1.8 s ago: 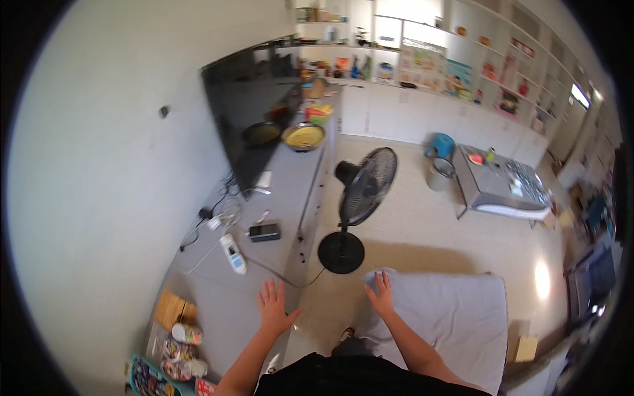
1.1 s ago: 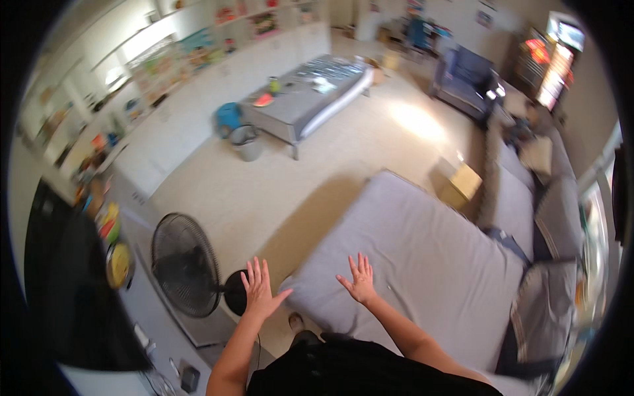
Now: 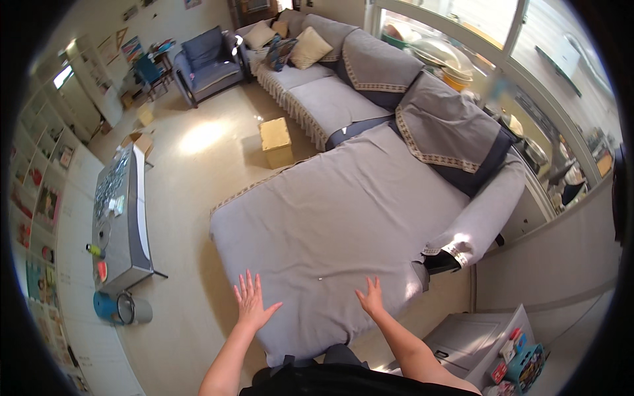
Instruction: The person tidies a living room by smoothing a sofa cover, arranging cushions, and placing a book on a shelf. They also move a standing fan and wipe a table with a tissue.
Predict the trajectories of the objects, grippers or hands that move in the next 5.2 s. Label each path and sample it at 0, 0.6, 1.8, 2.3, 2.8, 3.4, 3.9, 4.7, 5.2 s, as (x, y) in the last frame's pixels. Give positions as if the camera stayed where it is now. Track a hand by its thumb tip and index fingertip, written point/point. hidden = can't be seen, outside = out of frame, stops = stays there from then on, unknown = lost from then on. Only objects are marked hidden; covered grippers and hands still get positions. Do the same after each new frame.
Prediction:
grey chaise cover: (337, 228) (337, 228) (337, 228) (337, 228) (329, 247) (331, 249) (332, 250) (344, 237) (344, 237)
small white scrap: (320, 278) (320, 278) (320, 278) (320, 278) (320, 278) (320, 278) (320, 278) (293, 301) (179, 246)
left hand: (281, 306)/(255, 274) (264, 287)/(258, 250) (217, 260)/(218, 235) (218, 258)/(216, 243) (219, 234)/(224, 240) (214, 229)/(218, 236) (212, 224)/(208, 222) (233, 266)/(241, 251) (190, 250)/(193, 252)
right hand: (356, 291)/(368, 277) (346, 320)/(368, 315) (281, 347)/(296, 356) (284, 364)/(286, 371) (292, 368)/(288, 366) (287, 376)/(286, 371) (283, 378)/(283, 384) (299, 304)/(300, 303) (185, 252)/(186, 244)

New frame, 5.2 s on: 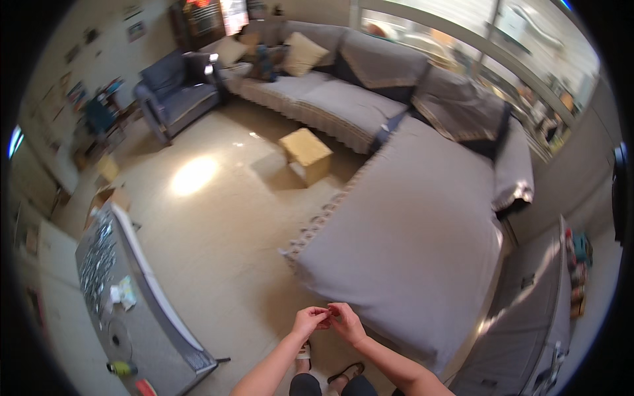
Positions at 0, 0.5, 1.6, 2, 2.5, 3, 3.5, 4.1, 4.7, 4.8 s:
left hand: (326, 311)/(328, 312) (199, 326)/(196, 325) (243, 163)/(233, 141) (266, 132)/(263, 115) (316, 110)/(318, 99) (363, 83)/(363, 74) unknown
right hand: (331, 317)/(331, 305) (250, 300)/(247, 287) (322, 179)/(339, 172) (342, 157)/(360, 155) unknown

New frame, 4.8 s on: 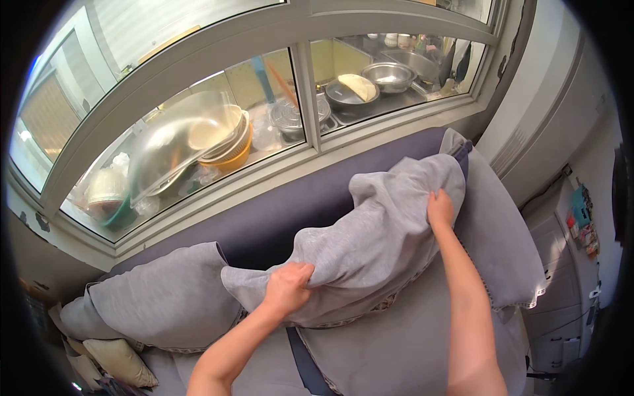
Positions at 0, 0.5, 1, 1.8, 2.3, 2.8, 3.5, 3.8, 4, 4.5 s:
grey backrest cover with lace trim: (362, 243) (345, 232) (344, 230) (349, 183) (355, 213) (335, 191) stops
grey ruffled sofa seat cover: (263, 371) (263, 371) (263, 371) (263, 371) (263, 371) (263, 371) (263, 371) (245, 372) (245, 373) (234, 374)
left hand: (307, 281)/(303, 276) (285, 247)/(271, 231) (249, 229)/(241, 225) (237, 146)/(230, 140) (308, 265)/(296, 221) (246, 315)/(243, 308) outside (326, 394)/(309, 391) (318, 391)/(309, 389) (328, 391)/(326, 389)
right hand: (431, 192)/(435, 195) (418, 185)/(427, 183) (439, 176)/(449, 165) (431, 122)/(455, 99) (412, 208)/(422, 183) (387, 306)/(389, 291) (315, 357)/(300, 349) (309, 356)/(293, 360) (304, 360)/(300, 365) (305, 360)/(306, 359)

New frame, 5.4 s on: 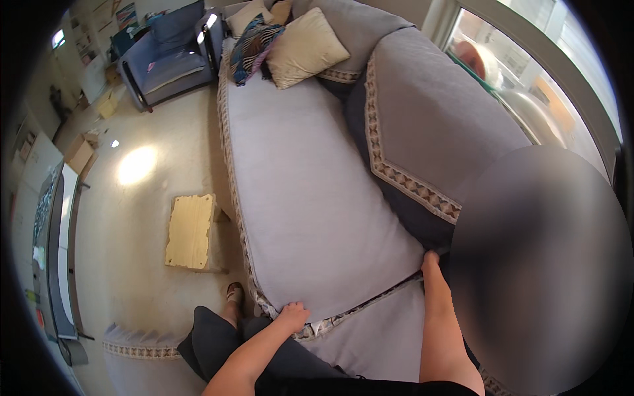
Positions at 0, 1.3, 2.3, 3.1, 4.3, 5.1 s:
grey ruffled sofa seat cover: (312, 198) (300, 194) (298, 181) (298, 199) stops
left hand: (298, 321)/(304, 315) (282, 310)/(284, 309) (259, 304)/(262, 299) (137, 145)/(134, 131) (177, 73)/(181, 65) (246, 36)/(255, 27)
right hand: (423, 253)/(424, 253) (338, 312)/(333, 302) (325, 326)/(327, 319) (270, 110)/(286, 100) (265, 69)/(282, 64) (292, 52)/(310, 50)

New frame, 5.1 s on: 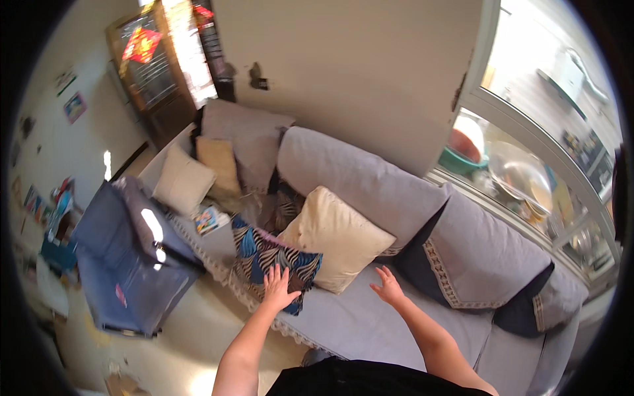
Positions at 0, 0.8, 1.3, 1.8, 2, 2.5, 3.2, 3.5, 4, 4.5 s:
cream satin cushion: (335, 239) (326, 244) (365, 295) (479, 371) (493, 388) (523, 381) (548, 347) stops
blue leaf-patterned cushion: (274, 263) (261, 271) (269, 290) (427, 331) (463, 335) (497, 336) (516, 318) (513, 315) stops
left hand: (299, 294)/(285, 268) (290, 292)/(292, 273) (284, 304)/(287, 297) (430, 335)/(434, 322) (474, 336)/(478, 325) (516, 335)/(519, 325) (540, 305)/(542, 294) (519, 317)/(526, 302) (399, 362)/(393, 346) (327, 361)/(312, 345)
right hand: (371, 286)/(378, 268) (343, 243)/(353, 232) (394, 317)/(396, 312) (488, 380)/(490, 377) (507, 395)/(510, 394) (544, 381)/(545, 378) (538, 345)/(544, 337) (523, 343)/(529, 334) (490, 346)/(496, 334) (433, 335)/(437, 320)

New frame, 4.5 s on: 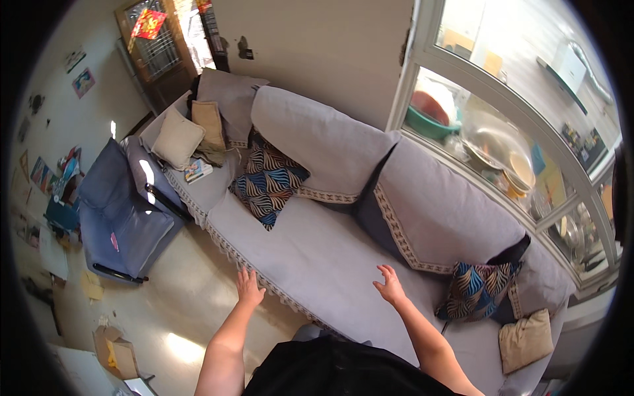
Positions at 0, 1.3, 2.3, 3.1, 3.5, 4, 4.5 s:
grey ruffled sofa seat cover: (322, 267) (322, 267) (313, 258) (309, 257) (293, 235) stops
left hand: (265, 291)/(252, 270) (234, 262)/(235, 253) (236, 271)/(234, 271) (231, 276)/(231, 271) (231, 246)/(232, 233) (254, 179)/(254, 159) (251, 175)/(254, 156)
right hand: (374, 283)/(378, 267) (306, 324)/(319, 322) (287, 310)/(289, 315) (281, 315)/(284, 319) (289, 293)/(295, 292) (290, 196)/(301, 185) (293, 181)/(296, 175)

